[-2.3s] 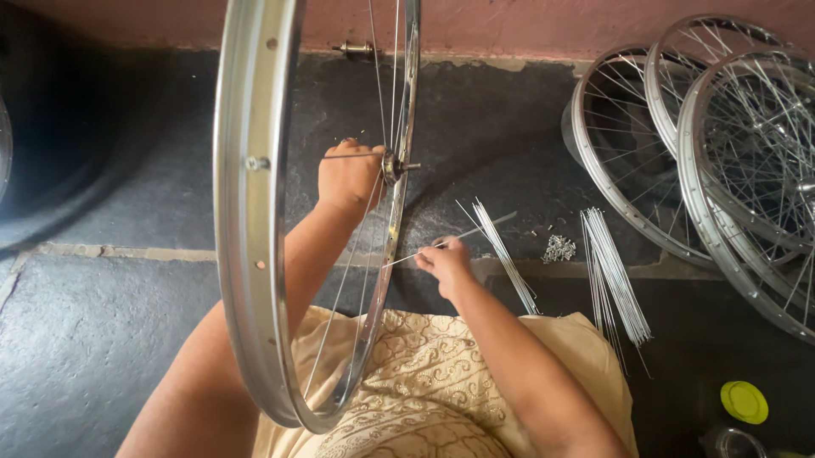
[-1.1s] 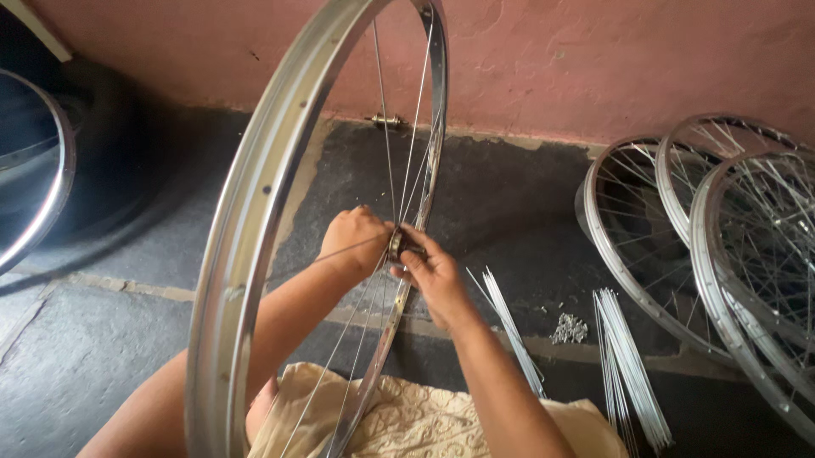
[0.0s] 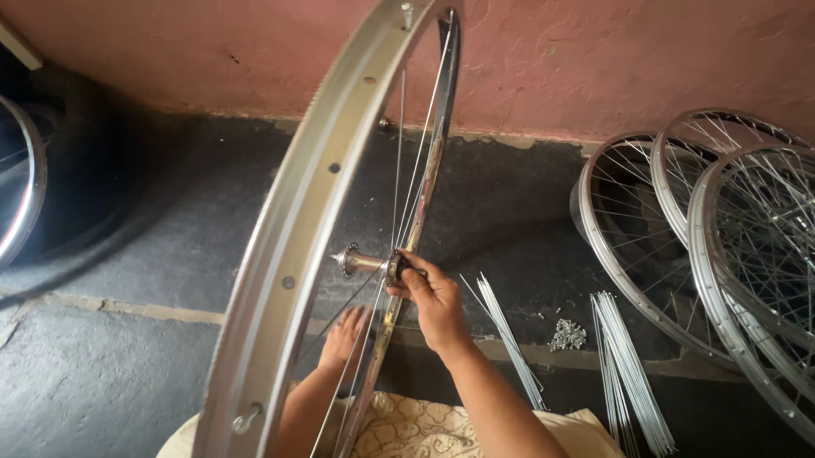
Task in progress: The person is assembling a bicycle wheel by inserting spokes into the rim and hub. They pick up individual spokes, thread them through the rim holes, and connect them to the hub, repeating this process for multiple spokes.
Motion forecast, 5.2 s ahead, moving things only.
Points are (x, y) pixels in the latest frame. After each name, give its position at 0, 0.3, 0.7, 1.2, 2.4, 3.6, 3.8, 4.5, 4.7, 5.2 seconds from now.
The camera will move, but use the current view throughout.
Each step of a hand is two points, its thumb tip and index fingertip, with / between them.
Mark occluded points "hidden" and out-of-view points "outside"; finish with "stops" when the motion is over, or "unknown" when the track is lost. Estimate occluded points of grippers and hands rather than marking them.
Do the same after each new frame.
thin steel spoke: hidden hidden hidden (281, 282) (300, 285) (277, 294) (274, 293) (281, 291) (314, 284) (441, 271)
left hand: (373, 329)/(380, 293) (375, 335)/(377, 332) (277, 324)/(278, 321) (173, 293)/(186, 291) (192, 289)/(204, 292) (198, 295)/(205, 299) (200, 296)/(207, 298) (209, 290)/(216, 296) (241, 289)/(247, 290) (349, 280)/(342, 271)
right hand: (407, 272)/(399, 253) (412, 273)/(405, 251) (397, 268)/(391, 248) stops

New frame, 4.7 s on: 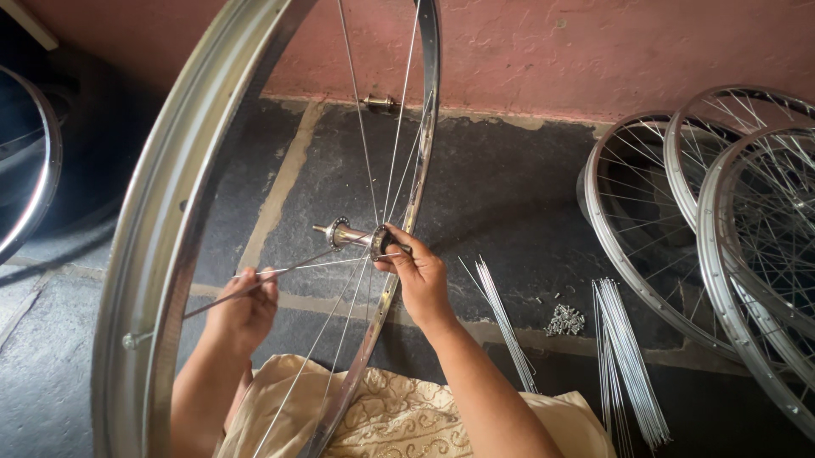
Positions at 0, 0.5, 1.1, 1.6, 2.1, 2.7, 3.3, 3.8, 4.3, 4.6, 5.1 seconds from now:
thin steel spoke: (318, 265) (440, 254) (457, 268) (457, 280) (446, 261) (456, 265) (466, 274) (360, 289) (346, 243) (343, 238) (362, 222)
left hand: (247, 267)/(254, 269) (347, 260)/(341, 251) (364, 246)/(377, 221) (362, 243)/(374, 222) (350, 248)/(365, 223) (353, 243)/(364, 222) (354, 239)/(363, 218) (374, 234)/(385, 212) (398, 237)/(404, 233) (388, 213)/(400, 212) (311, 95)/(326, 92)
right hand: (390, 248)/(386, 226) (394, 246)/(387, 226) (395, 242)/(389, 224) (400, 266)/(405, 261) (418, 259)/(417, 260) (448, 260)/(446, 261) (454, 273)/(460, 268) (338, 302)/(318, 290) (340, 243)/(360, 235) (337, 244)/(329, 235) (354, 194)/(348, 185)

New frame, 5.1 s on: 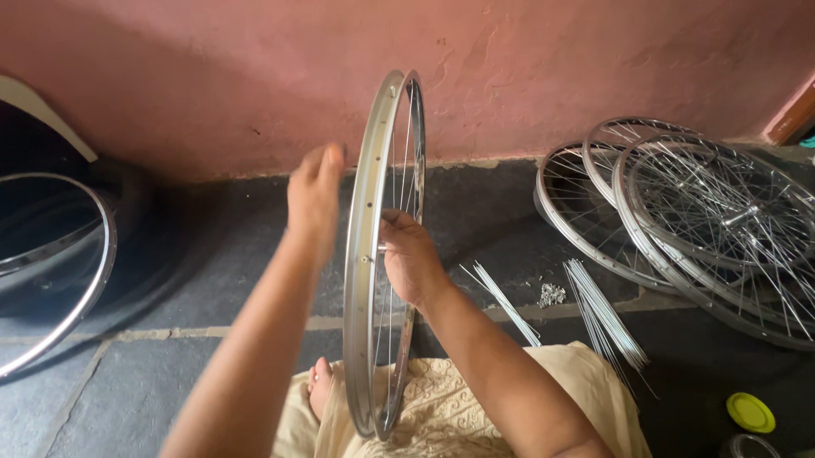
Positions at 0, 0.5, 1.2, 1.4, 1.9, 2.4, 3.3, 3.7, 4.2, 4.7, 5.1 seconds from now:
partly laced bicycle wheel: (387, 244) (390, 241) (379, 247) (393, 247) (383, 243) (390, 241) (403, 237) (406, 241) (420, 240) (418, 242) (409, 248)
thin steel spoke: (386, 242) hidden hidden hidden (344, 277) (364, 274) hidden hidden hidden hidden hidden
left hand: (345, 154)/(349, 153) (387, 238)/(367, 181) (342, 352)/(342, 265) (344, 349)/(346, 261) (318, 354)/(323, 268) (304, 371)/(307, 278) (403, 317)/(403, 250) (437, 324)/(432, 264) (426, 283)/(442, 278) (444, 310)/(450, 313) (449, 321)/(455, 320)
right hand: (378, 222)/(373, 216) (387, 231)/(383, 223) (354, 278)/(351, 274) (358, 279)/(351, 272) (488, 255)/(489, 250) (512, 281)/(519, 282) (443, 385)/(447, 379) (410, 439)/(408, 429) (421, 438)/(415, 428) (441, 446)/(437, 434) (449, 446)/(445, 435)

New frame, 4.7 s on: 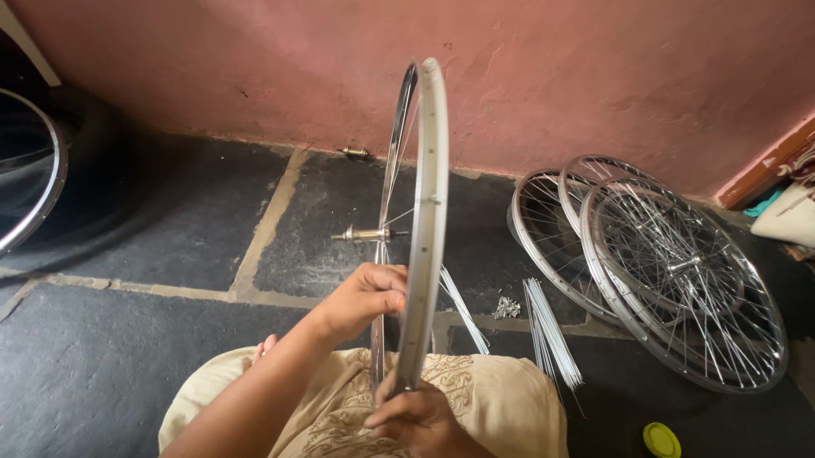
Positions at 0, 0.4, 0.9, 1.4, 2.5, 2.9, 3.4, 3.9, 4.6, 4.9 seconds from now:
partly laced bicycle wheel: (388, 234) (379, 238) (367, 233) stops
small spoke nipple: hidden hidden hidden (419, 296) (398, 281) (395, 289) (398, 290) hidden hidden hidden
left hand: (402, 304)/(408, 309) (405, 315)/(411, 315) (405, 291)/(413, 295) (401, 282)/(409, 277) (393, 284)/(408, 279) (388, 289)/(401, 283) (393, 288)/(408, 287) (391, 290)/(407, 291) (384, 294)/(395, 292) (387, 290)/(399, 295)
right hand: (375, 437)/(373, 426) (383, 438)/(381, 426) (441, 404)/(431, 397) (417, 298)/(418, 287) (402, 295)/(397, 279) (403, 320)/(395, 294) (403, 322)/(396, 292) (404, 395)/(423, 328) (387, 404)/(388, 356) (387, 402)/(388, 355)

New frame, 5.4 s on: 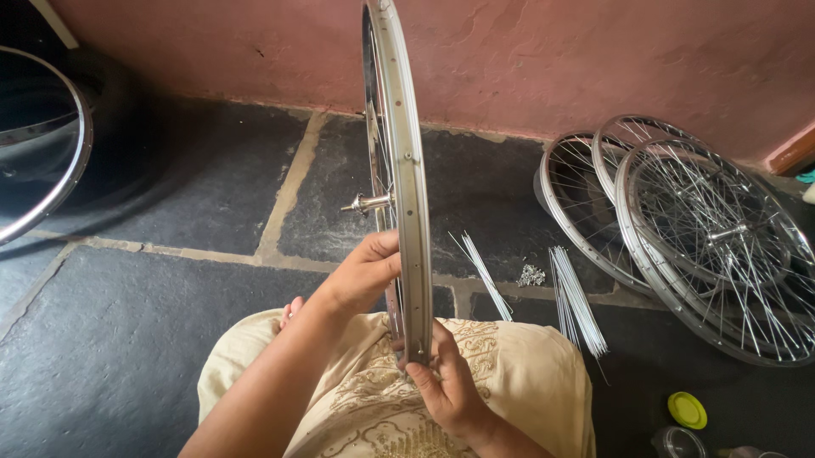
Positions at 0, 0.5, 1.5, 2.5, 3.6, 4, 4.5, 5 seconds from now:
partly laced bicycle wheel: (386, 201) (395, 194) (376, 166) (385, 179) (386, 174) stops
thin steel spoke: hidden hidden (470, 270) (478, 287) (439, 218) (446, 208) (448, 207) (454, 185)
left hand: (406, 259)/(418, 261) (371, 187)/(391, 172) (355, 48)/(322, 36) (266, 325)/(266, 342) (267, 333)/(264, 336) (266, 332)/(264, 343) (270, 334)/(270, 338) (266, 328)/(267, 337)
right hand: (409, 365)/(416, 316) (400, 351)/(396, 349) (472, 296)/(485, 289) (500, 309)/(505, 308) (501, 272)/(491, 251) (499, 259)/(490, 241) (497, 255)/(489, 239) (516, 250)/(508, 235)

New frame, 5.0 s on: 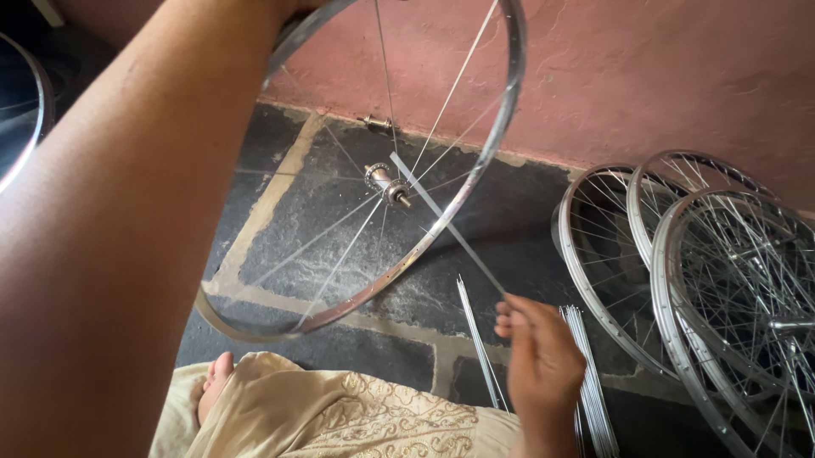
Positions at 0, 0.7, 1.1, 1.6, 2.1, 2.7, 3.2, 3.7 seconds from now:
partly laced bicycle wheel: (385, 182) (365, 198) (370, 198) (361, 208) (370, 203) (370, 202) (375, 204) (378, 208)
thin steel spoke: (448, 225) (778, 283) (637, 286) (468, 306) (424, 253) (425, 254) (392, 232) hidden
left hand: (234, 349)/(236, 358) (394, 63)/(368, 64) (423, 22)/outside (267, 244)/(255, 249) (233, 342)/(229, 352) (233, 346)/(230, 356) (232, 345)/(230, 356) (231, 337)/(231, 348)
right hand: (515, 315)/(507, 297) outside/(724, 435) outside/(674, 414) (512, 353)/(529, 344) (461, 318)/(461, 306) (467, 323)/(467, 315) (391, 291)/(387, 278) (499, 305)/(504, 297)

